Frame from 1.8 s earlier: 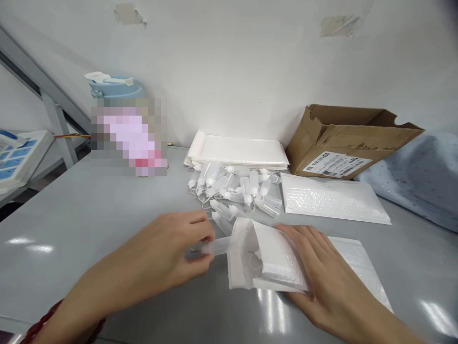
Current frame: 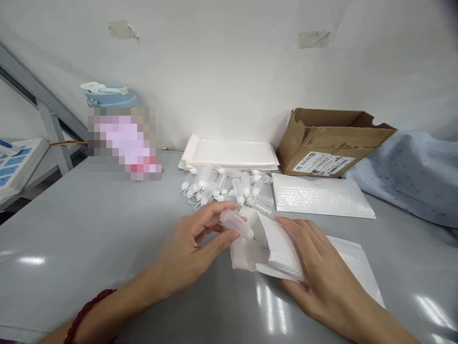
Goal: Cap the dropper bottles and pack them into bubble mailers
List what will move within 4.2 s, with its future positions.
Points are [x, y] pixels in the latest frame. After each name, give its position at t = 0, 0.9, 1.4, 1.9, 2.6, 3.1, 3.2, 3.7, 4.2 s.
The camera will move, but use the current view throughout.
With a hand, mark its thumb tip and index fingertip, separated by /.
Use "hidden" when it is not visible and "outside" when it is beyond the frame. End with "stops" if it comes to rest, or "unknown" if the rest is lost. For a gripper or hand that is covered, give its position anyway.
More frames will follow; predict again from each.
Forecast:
white bubble mailer: [304, 260] [303, 265] [304, 268] [306, 267] [305, 268] [306, 267] [310, 266] [318, 263] [338, 245]
left hand: [235, 231]/[239, 210] [236, 231]/[236, 225] [248, 258]/[257, 279] [240, 256]/[256, 261] [234, 257]/[227, 268] [233, 265]/[226, 279] [241, 265]/[241, 283] [246, 273]/[254, 264] [260, 246]/[259, 254]
right hand: [283, 262]/[272, 224] [281, 269]/[265, 229] [276, 273]/[261, 233] [276, 276]/[262, 225] [270, 280]/[250, 248] [277, 291]/[255, 263] [274, 294]/[255, 264] [279, 279]/[258, 261] [304, 242]/[298, 236]

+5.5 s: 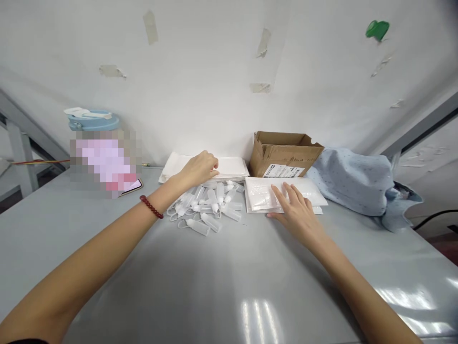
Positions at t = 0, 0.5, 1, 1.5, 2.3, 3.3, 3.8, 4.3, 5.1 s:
white bubble mailer: [208, 166] [208, 167] [237, 216] [234, 228] [256, 245] [256, 261] [251, 254] [252, 250] [251, 263]
clear dropper bottle: [198, 226] [198, 226] hidden hidden [209, 220] hidden hidden hidden hidden
left hand: [220, 174]/[218, 168] [215, 176]/[221, 176] [183, 202]/[185, 203] [192, 224]/[195, 228] [200, 231]/[199, 230] [210, 268]/[210, 273] [179, 206]/[183, 204] [167, 196]/[167, 200] [210, 289]/[207, 316]
right hand: [270, 209]/[272, 187] [264, 211]/[279, 182] [269, 236]/[256, 226] [255, 259]/[238, 231] [256, 265]/[238, 234] [249, 286]/[225, 241] [252, 278]/[231, 232] [253, 274]/[233, 229] [249, 286]/[225, 236]

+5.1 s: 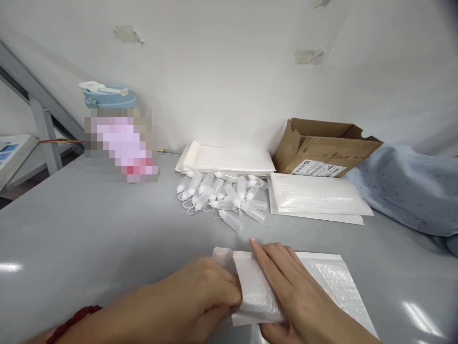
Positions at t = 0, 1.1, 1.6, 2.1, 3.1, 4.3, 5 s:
white bubble mailer: [295, 291] [300, 268] [291, 277] [297, 286] [296, 286] [309, 279] [344, 259]
clear dropper bottle: [222, 204] [219, 211] [238, 272] hidden hidden hidden hidden
left hand: [233, 303]/[230, 338] [197, 211]/[196, 215] [229, 268]/[235, 277] [241, 281]/[251, 303] [218, 232]/[219, 232] [225, 279]/[242, 268] [249, 256]/[251, 263]
right hand: [277, 304]/[251, 242] [276, 279]/[262, 226] [272, 289]/[254, 234] [273, 300]/[252, 242] [254, 295]/[251, 246] [264, 295]/[243, 270] [294, 271]/[293, 260]

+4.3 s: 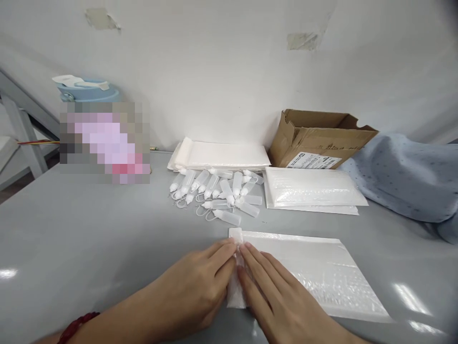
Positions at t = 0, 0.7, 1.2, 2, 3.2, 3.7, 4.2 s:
white bubble mailer: [304, 274] [328, 247] [323, 183] stops
white bubble mailer: [221, 155] [221, 155] [221, 155] [222, 155] [219, 143] [250, 224] [238, 248]
left hand: [221, 277]/[238, 264] [244, 252]/[247, 259] [291, 180]/[286, 184] [241, 163]/[235, 161] [230, 145]/[229, 152] [245, 258]/[255, 248] [178, 198]/[180, 200]
right hand: [260, 291]/[239, 267] [290, 267]/[288, 256] [301, 205]/[308, 179] [306, 202]/[306, 177] [301, 199]/[303, 174] [304, 251]/[279, 223] [278, 290]/[257, 240]

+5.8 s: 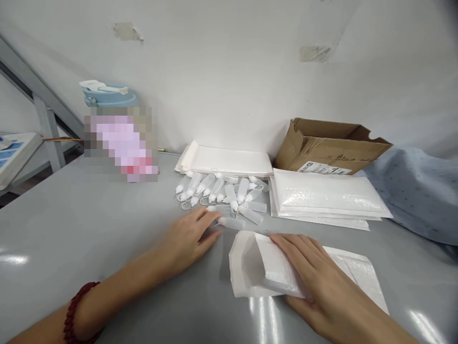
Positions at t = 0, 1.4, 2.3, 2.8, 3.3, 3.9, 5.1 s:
white bubble mailer: [308, 272] [296, 281] [295, 268] [293, 284] [294, 276] [293, 268] [297, 276]
clear dropper bottle: [220, 207] [221, 207] [235, 235] hidden hidden hidden hidden
clear dropper bottle: hidden hidden [222, 213] [222, 213] [221, 211] [227, 251] hidden
left hand: [217, 229]/[221, 222] [217, 221]/[235, 223] [219, 230]/[218, 228] [233, 269]/[236, 295] [211, 216]/[218, 215] [207, 231]/[207, 245] [223, 243]/[224, 231]
right hand: [295, 279]/[270, 239] [280, 291]/[256, 240] [278, 274]/[265, 227] [267, 289]/[250, 245] [269, 285]/[253, 241] [269, 277]/[258, 235] [258, 290]/[249, 249]

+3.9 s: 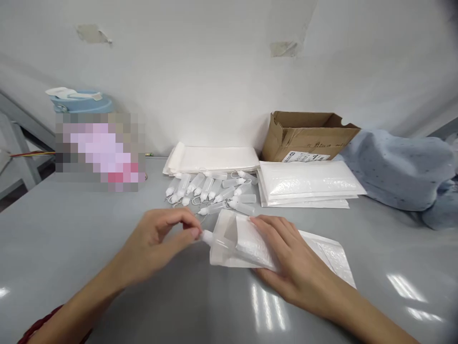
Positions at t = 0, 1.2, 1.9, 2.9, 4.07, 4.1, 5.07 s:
white bubble mailer: [283, 250] [287, 257] [295, 253] [309, 275] [316, 176] [316, 176] [321, 176]
left hand: [199, 228]/[201, 242] [217, 238]/[217, 227] [223, 263]/[237, 265] [236, 275]/[244, 270] [280, 177]/[278, 184] [279, 177]/[278, 183] unknown
right hand: [263, 263]/[249, 226] [254, 276]/[242, 240] [257, 270]/[240, 253] [281, 300]/[256, 295] [322, 194]/[298, 180] [324, 193]/[299, 179] [309, 192]/[302, 178]

